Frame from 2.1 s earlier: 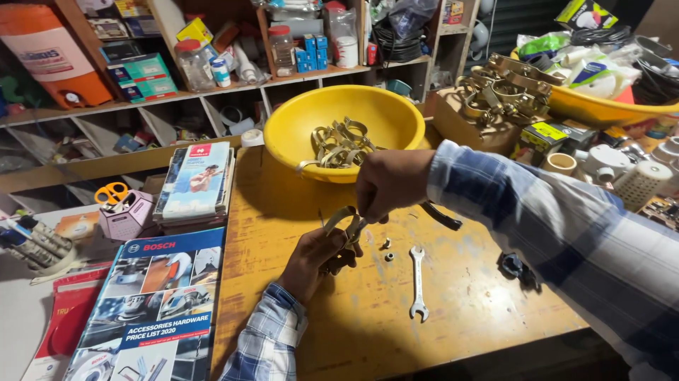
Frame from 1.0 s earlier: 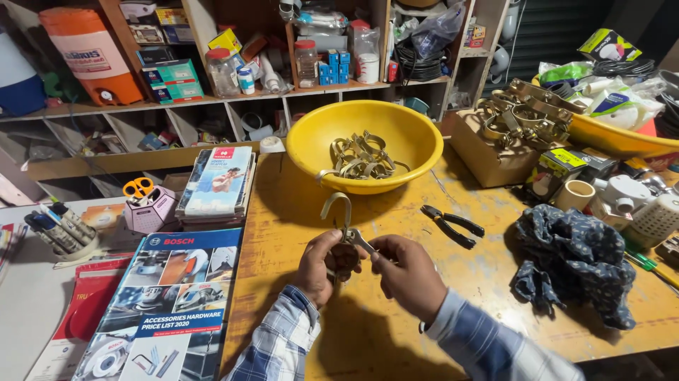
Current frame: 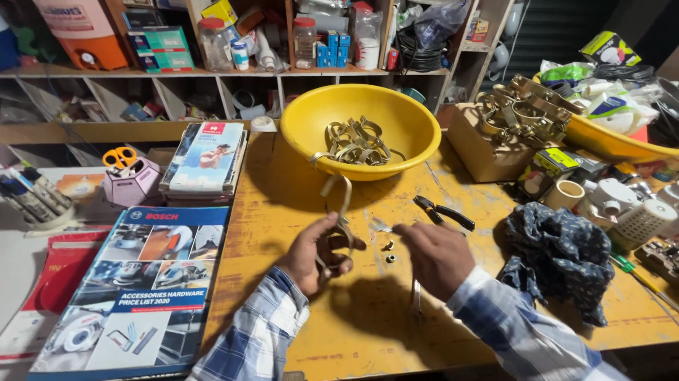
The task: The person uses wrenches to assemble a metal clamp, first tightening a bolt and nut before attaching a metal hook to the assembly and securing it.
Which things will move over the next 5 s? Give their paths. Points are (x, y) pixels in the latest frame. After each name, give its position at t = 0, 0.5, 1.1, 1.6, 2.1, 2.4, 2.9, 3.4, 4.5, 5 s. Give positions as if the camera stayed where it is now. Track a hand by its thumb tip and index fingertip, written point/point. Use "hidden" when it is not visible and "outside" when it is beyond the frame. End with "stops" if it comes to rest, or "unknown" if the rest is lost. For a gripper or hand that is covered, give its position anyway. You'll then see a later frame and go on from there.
brass-coloured metal clamp with hook: (335, 228) (334, 221) (350, 221) (347, 210) (341, 209) (333, 215) (328, 222) (332, 225) stops
steel open-ended wrench: (395, 230) (418, 232) (445, 234) (377, 191) (379, 196) (358, 191) (331, 188) (336, 191) (335, 186) (343, 185)
steel open-ended wrench: (416, 296) (423, 278) (448, 238) (375, 187) (372, 189) (382, 189) (385, 188) (390, 192) (388, 195) (377, 199)
left hand: (333, 213)/(347, 231) (327, 219)/(346, 218) (344, 224)/(359, 220) (346, 225)/(354, 221) (342, 218)/(351, 216) (332, 211)/(344, 214) (318, 208)/(330, 209) (328, 211)/(335, 212) stops
right hand: (408, 242)/(398, 230) (420, 300)/(434, 297) (437, 252)/(436, 253) (370, 203)/(372, 200) (362, 213)/(365, 207) (369, 212)/(374, 199) (367, 214)/(365, 206) (369, 218)/(366, 210) (369, 218)/(364, 207) (367, 214)/(368, 214)

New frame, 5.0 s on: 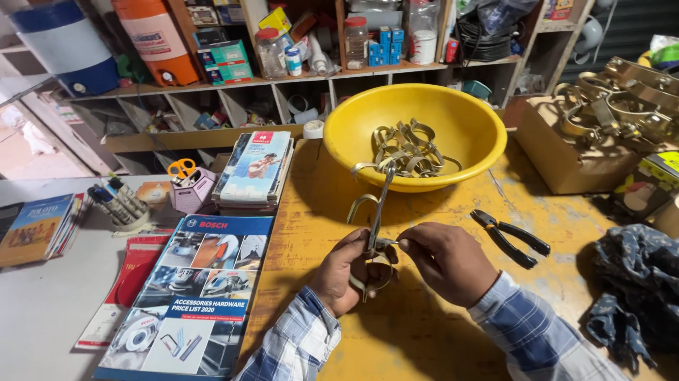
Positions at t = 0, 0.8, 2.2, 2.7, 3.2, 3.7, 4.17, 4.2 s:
left hand: (364, 237)/(376, 239) (361, 229)/(386, 232) (360, 232)/(388, 228) stops

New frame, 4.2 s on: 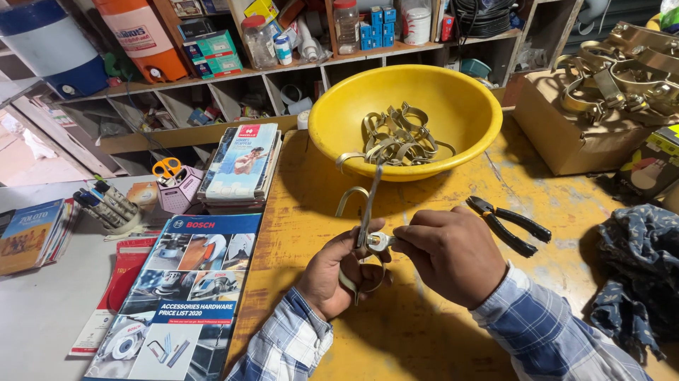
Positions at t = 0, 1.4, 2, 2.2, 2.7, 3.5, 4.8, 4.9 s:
brass-coloured metal clamp with hook: (359, 250) (352, 245) (355, 267) (357, 276) (360, 281) (393, 277) (381, 287) (380, 286)
steel open-ended wrench: (370, 205) (360, 203) (351, 212) (360, 221) (360, 230) (416, 228) (392, 235) (387, 235)
steel open-ended wrench: (397, 242) (418, 240) (423, 287) (416, 273) (409, 267) hidden (430, 270) (427, 270)
left hand: (354, 234)/(379, 224) (345, 231)/(366, 208) (344, 245)/(382, 243) (346, 251)/(389, 253) (350, 258)/(389, 255) (385, 259)/(406, 278) (377, 259)/(411, 275) (378, 260)/(412, 274)
right hand: (399, 248)/(401, 240) (422, 253)/(411, 236) (441, 304)/(433, 284) (434, 283)/(428, 267) (424, 270)/(415, 263) (401, 299)/(398, 294) (445, 276)/(439, 272) (442, 273)/(435, 268)

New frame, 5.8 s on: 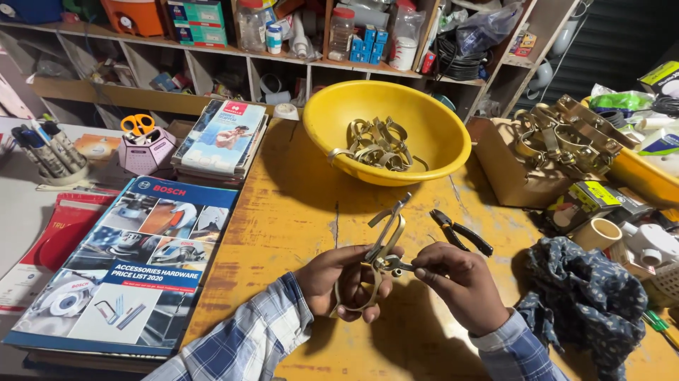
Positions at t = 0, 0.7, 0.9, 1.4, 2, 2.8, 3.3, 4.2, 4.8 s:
steel open-ended wrench: (388, 225) (403, 235) (392, 228) (389, 224) (390, 226) (385, 225) (390, 233) (394, 230) (393, 217)
steel open-ended wrench: (412, 268) (399, 261) (397, 263) (413, 277) (410, 276) (414, 276) (412, 274) (413, 275) (409, 264)
left hand: (368, 244)/(400, 251) (373, 247)/(392, 270) (370, 243)/(393, 265) (364, 238)/(395, 244) (365, 238)/(395, 245) (364, 237)/(396, 243) (368, 239)/(400, 248) (369, 239)/(398, 247) (365, 234)/(391, 236)
right hand: (419, 274)/(417, 269) (417, 270)/(409, 266) (424, 292)/(411, 275) (431, 293)/(418, 281) (416, 285)/(415, 294) (416, 279)/(412, 289) (416, 277)/(411, 288) (419, 282)/(414, 286) (414, 277)/(410, 267)

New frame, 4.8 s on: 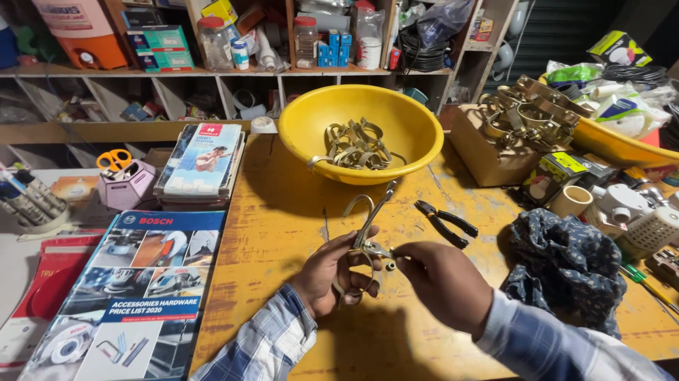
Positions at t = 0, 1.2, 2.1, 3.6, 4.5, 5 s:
steel open-ended wrench: (375, 213) (375, 219) (379, 217) (386, 224) (381, 224) (381, 225)
steel open-ended wrench: (395, 255) (402, 266) (406, 259) (407, 260) (404, 275) (405, 279)
left hand: (350, 232)/(376, 231) (353, 233)/(379, 234) (354, 235)/(380, 238) (358, 240)/(384, 244) stops
right hand: (401, 266)/(397, 257) (401, 270)/(392, 275) (420, 268)/(404, 255) (427, 275)/(405, 251) (411, 275)/(406, 283) (406, 264)/(406, 282)

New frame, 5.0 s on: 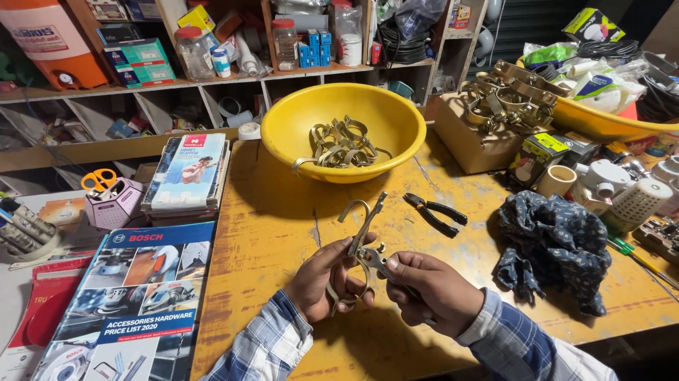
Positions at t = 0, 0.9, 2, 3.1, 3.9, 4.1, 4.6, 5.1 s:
brass-coloured metal clamp with hook: (351, 260) (345, 236) (353, 264) (366, 257) (370, 256) (354, 251) (329, 241) (342, 236)
steel open-ended wrench: (367, 222) (363, 189) (377, 227) (406, 250) (403, 265) (446, 311) (443, 292) hidden
steel open-ended wrench: (395, 274) (406, 237) (396, 271) (445, 248) (449, 270) (423, 282) (430, 260) hidden
left hand: (343, 237)/(371, 239) (338, 218)/(364, 216) (346, 241)/(375, 243) (363, 255)/(375, 259) (363, 261)/(377, 266) (349, 247)/(365, 251) (319, 228)/(339, 240) (336, 221)/(347, 225)
right hand: (394, 259)/(396, 278) (403, 243)/(410, 240) (393, 265)/(395, 276) (410, 246)/(402, 240) (418, 262)/(413, 262) (426, 297)/(429, 289) (461, 295)/(444, 261) (356, 233)/(360, 234)

